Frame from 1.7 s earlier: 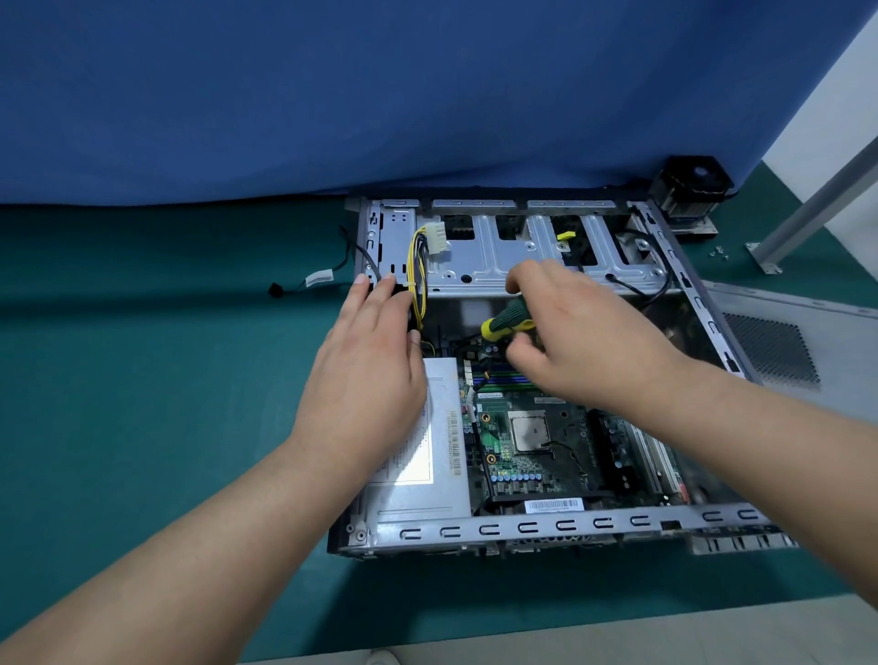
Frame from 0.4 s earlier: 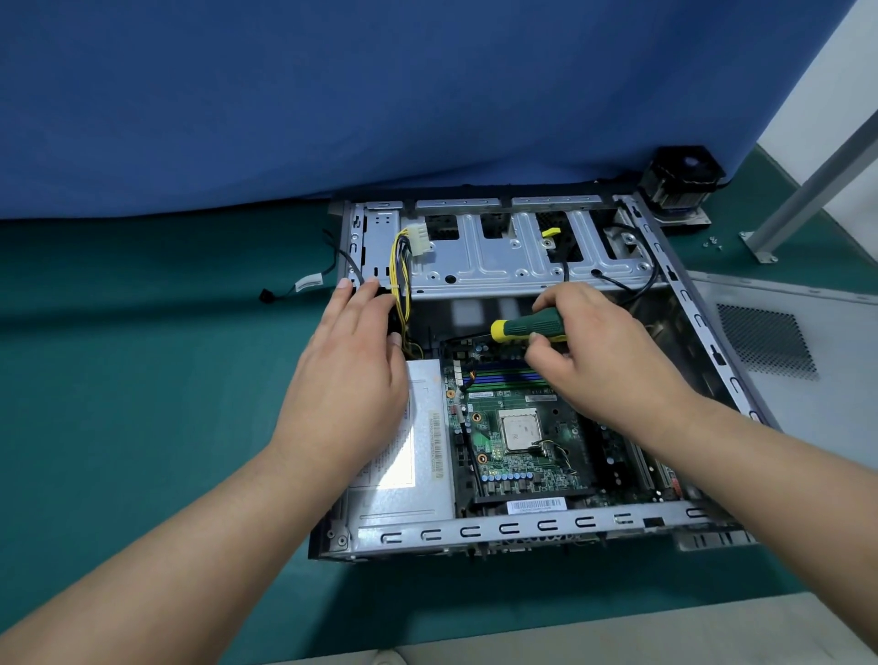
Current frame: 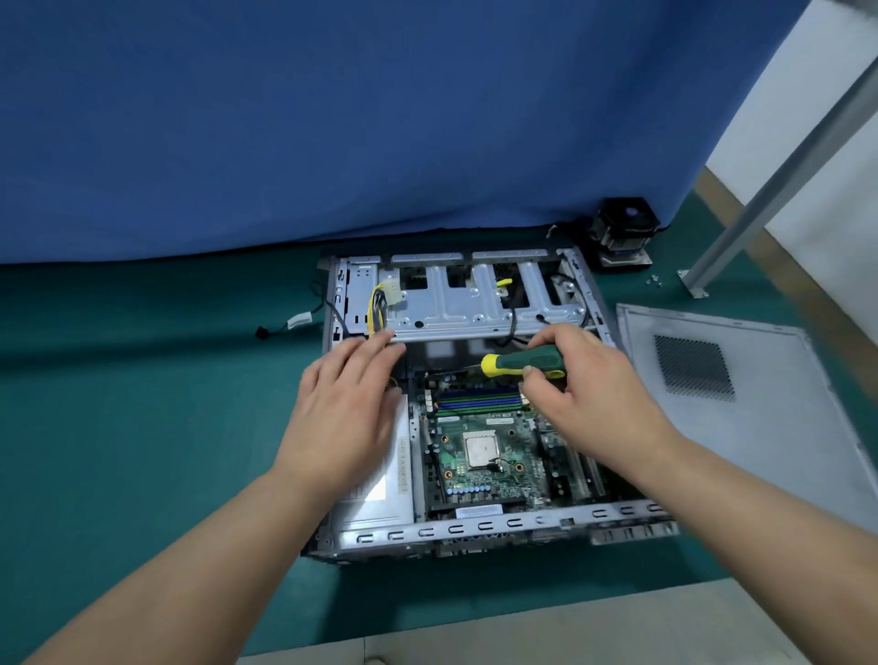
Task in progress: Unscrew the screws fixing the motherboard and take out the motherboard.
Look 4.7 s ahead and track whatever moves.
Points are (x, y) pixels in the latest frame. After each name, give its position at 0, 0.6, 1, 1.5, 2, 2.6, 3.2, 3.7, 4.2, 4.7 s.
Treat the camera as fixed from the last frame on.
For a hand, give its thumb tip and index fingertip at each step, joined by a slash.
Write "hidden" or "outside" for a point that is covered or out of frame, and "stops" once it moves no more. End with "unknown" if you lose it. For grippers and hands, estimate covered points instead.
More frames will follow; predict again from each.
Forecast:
green and yellow screwdriver: (508, 363) (596, 339) (639, 306) (648, 268) (757, 230) (659, 264) (631, 296) (646, 290) (602, 283) (604, 279)
small silver screw: hidden (479, 319) (508, 279) (527, 271) (572, 281) (619, 270) (610, 294) hidden hidden hidden
left hand: (393, 389)/(395, 344) (422, 343)/(422, 321) (500, 274)/(517, 282) (525, 272)/(527, 276) (566, 292)/(577, 275) (608, 289)/(615, 283) (600, 292)/(595, 286) (540, 271)/(531, 242) (528, 277)/(525, 245) (527, 276)/(523, 247)
right hand: (527, 366)/(529, 349) (659, 332)/(655, 324) (711, 293)/(693, 284) (714, 235)/(703, 265) (759, 163)/(784, 153) (639, 263)/(643, 255) (614, 295)/(623, 292) (645, 292)/(645, 295) (615, 289)/(610, 288) (612, 291)/(614, 289)

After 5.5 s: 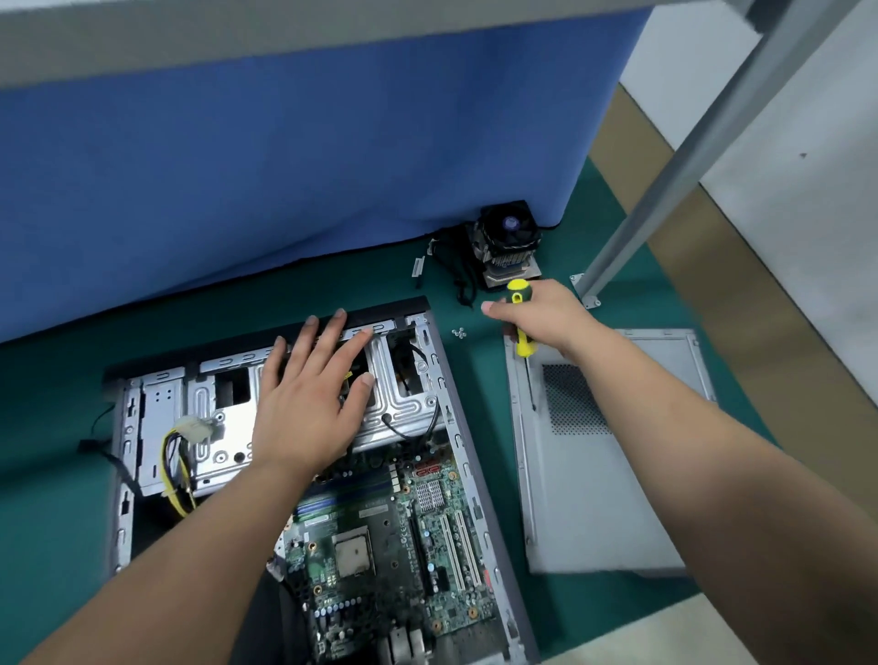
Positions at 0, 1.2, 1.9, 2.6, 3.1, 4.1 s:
green and yellow screwdriver: (523, 336) (498, 444) (474, 433) hidden hidden hidden
thin black cable with white plug: hidden hidden (365, 575) (377, 647) (342, 656) outside
black power cable with black plug: hidden (286, 573) (289, 635) outside outside hidden
left hand: (364, 371)/(363, 330) (252, 568)/(268, 539) (268, 636)/(238, 631) outside outside outside
right hand: (485, 309)/(511, 321) (501, 482)/(510, 478) (348, 601)/(378, 593) outside outside outside

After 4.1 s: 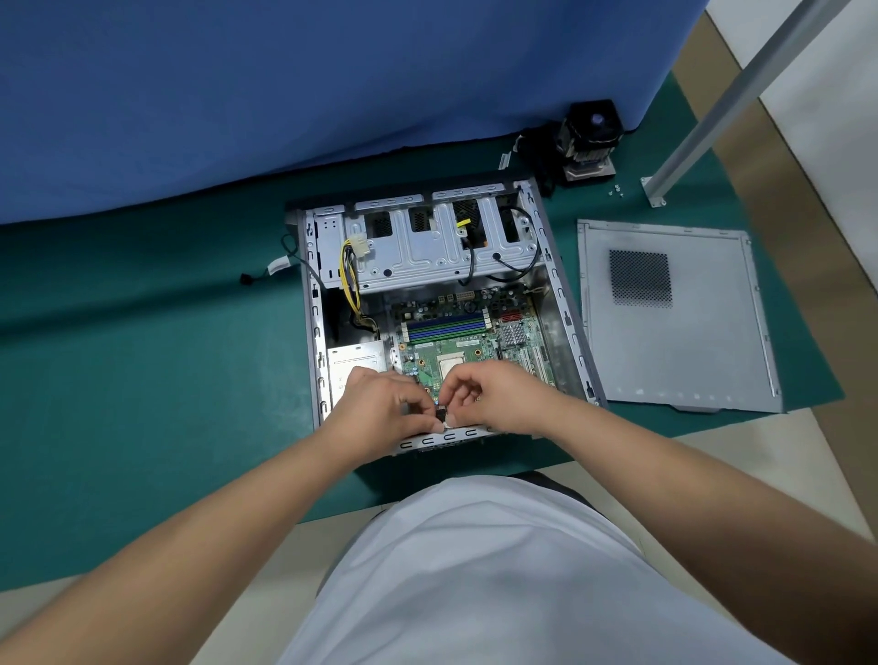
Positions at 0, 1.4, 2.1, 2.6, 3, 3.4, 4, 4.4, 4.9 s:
green motherboard: (468, 351) (472, 356) (472, 358) (470, 348) (470, 339) (469, 343) (465, 337) (459, 329) (459, 341)
thin black cable with white plug: (442, 414) (461, 415) stops
left hand: (448, 427)/(430, 421) (457, 371)/(439, 369) (460, 368)/(455, 367) (454, 365)/(455, 358) (454, 345)/(458, 329) (401, 350)/(403, 341) (394, 351)/(395, 343) (384, 316)/(392, 313) (394, 324)/(396, 329)
right hand: (449, 423)/(444, 409) (507, 372)/(508, 372) (500, 374)/(510, 373) (498, 362)/(511, 365) (489, 377)/(489, 364) (499, 389)/(473, 385) (470, 390)/(470, 370) (469, 362)/(465, 337) (467, 358)/(467, 346)

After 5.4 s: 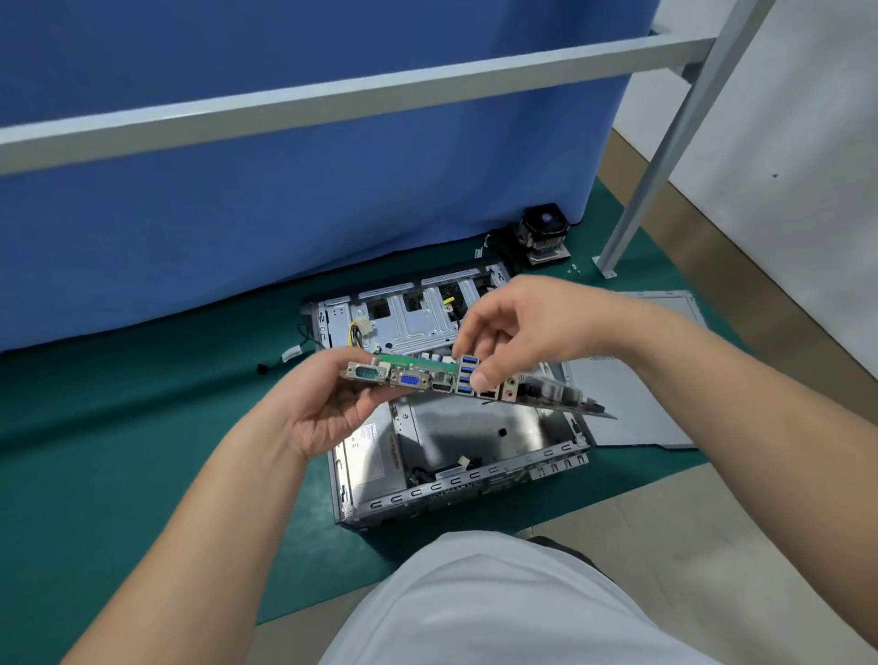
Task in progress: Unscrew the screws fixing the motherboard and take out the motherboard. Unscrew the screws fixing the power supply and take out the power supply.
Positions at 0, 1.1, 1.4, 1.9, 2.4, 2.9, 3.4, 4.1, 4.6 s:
green motherboard: (460, 380) (644, 348) (652, 358) stops
open metal computer case: (442, 395) (442, 395) (442, 395) (442, 395) (442, 395) (442, 395) (439, 382) (413, 386) (411, 386)
left hand: (381, 372)/(391, 370) (608, 330)/(601, 333) (618, 350)/(605, 353) (627, 392)/(629, 357) (627, 393)/(631, 359) (460, 344)/(465, 325) (401, 416)/(397, 420) (386, 415)/(376, 423) (429, 414)/(412, 427)
right hand: (470, 384)/(455, 354) (688, 360)/(703, 363) (695, 361)/(707, 357) (681, 375)/(677, 344) (672, 391)/(662, 359) (553, 351)/(552, 331) (546, 384)/(548, 347) (525, 349)/(505, 330) (510, 326)/(490, 297)

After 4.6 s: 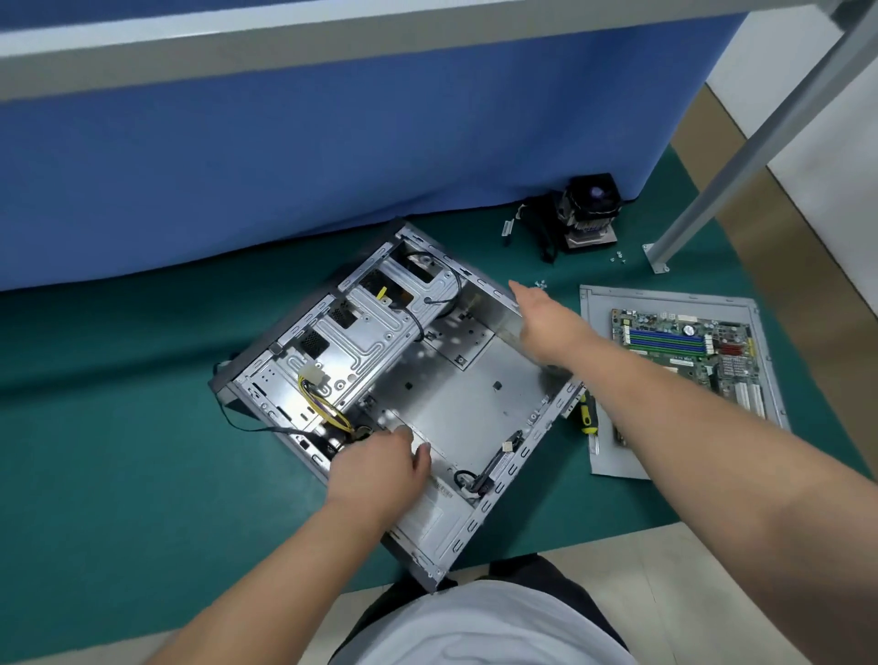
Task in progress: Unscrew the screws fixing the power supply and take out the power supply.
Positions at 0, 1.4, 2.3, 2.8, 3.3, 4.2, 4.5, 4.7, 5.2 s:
green and yellow screwdriver: (586, 410) (586, 410) (586, 410) (586, 410) (586, 410) (583, 377) (576, 365) (567, 364) (547, 364)
open metal computer case: (409, 395) (390, 401) (388, 403) (388, 403) (383, 399) (349, 393) stops
thin black cable with white plug: (508, 446) hidden (511, 380) (496, 372) stops
black power cable with black plug: (466, 480) (466, 480) (484, 439) (467, 430) (463, 436) (443, 433) stops
left hand: (423, 437)/(404, 444) (387, 431)/(361, 429) (503, 441)/(506, 426) (467, 416)/(457, 430) (454, 424)/(446, 443) (428, 392)/(421, 370) (443, 371)/(448, 337) (456, 350)/(479, 313) (466, 367)/(463, 367)
right hand: (533, 333)/(515, 293) (480, 394)/(514, 408) (514, 425)/(525, 419) (525, 399)/(540, 381) (501, 431)/(514, 423) (576, 418)/(574, 401) (586, 401)/(574, 387) (607, 392)/(584, 382) (561, 350)/(582, 346)

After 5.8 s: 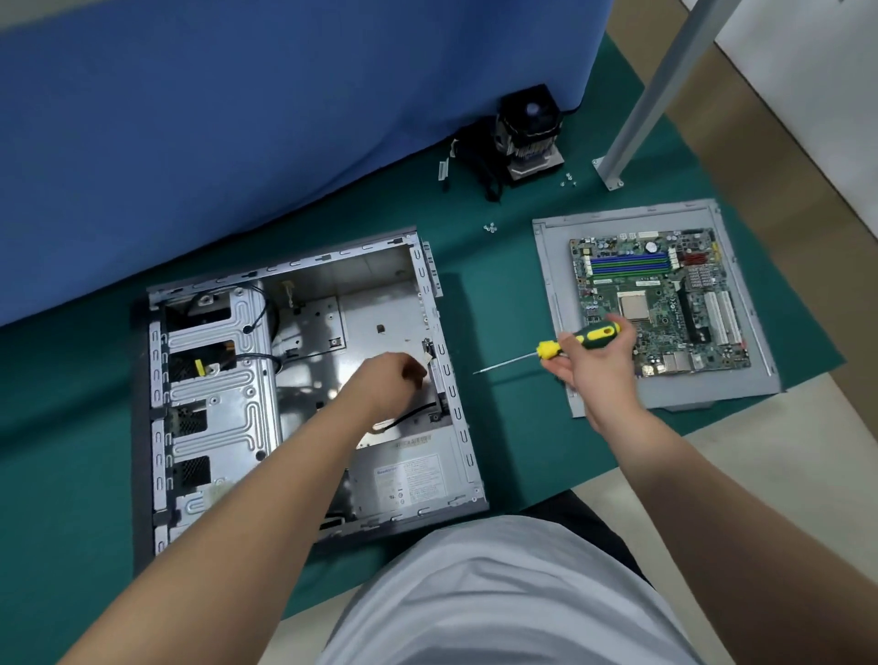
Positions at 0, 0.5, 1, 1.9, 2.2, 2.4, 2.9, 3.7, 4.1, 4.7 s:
green and yellow screwdriver: (556, 348) (544, 363) (539, 370) (536, 362) stops
left hand: (411, 377)/(422, 377) (410, 404)/(439, 409) (414, 399)/(418, 394) (408, 413)/(440, 402) (406, 408)/(439, 406) (415, 398)/(423, 396) (416, 397)/(442, 395) (436, 394)/(413, 410) (435, 387)/(415, 405) (431, 397)/(417, 406)
right hand: (564, 336)/(601, 314) (546, 355)/(579, 339) (543, 362)/(575, 348) (556, 335)/(562, 343) (578, 346)/(557, 349) (573, 332)/(566, 357) (568, 333)/(558, 351) (570, 340)/(565, 361) (567, 334)/(565, 364) (567, 331)/(564, 358)

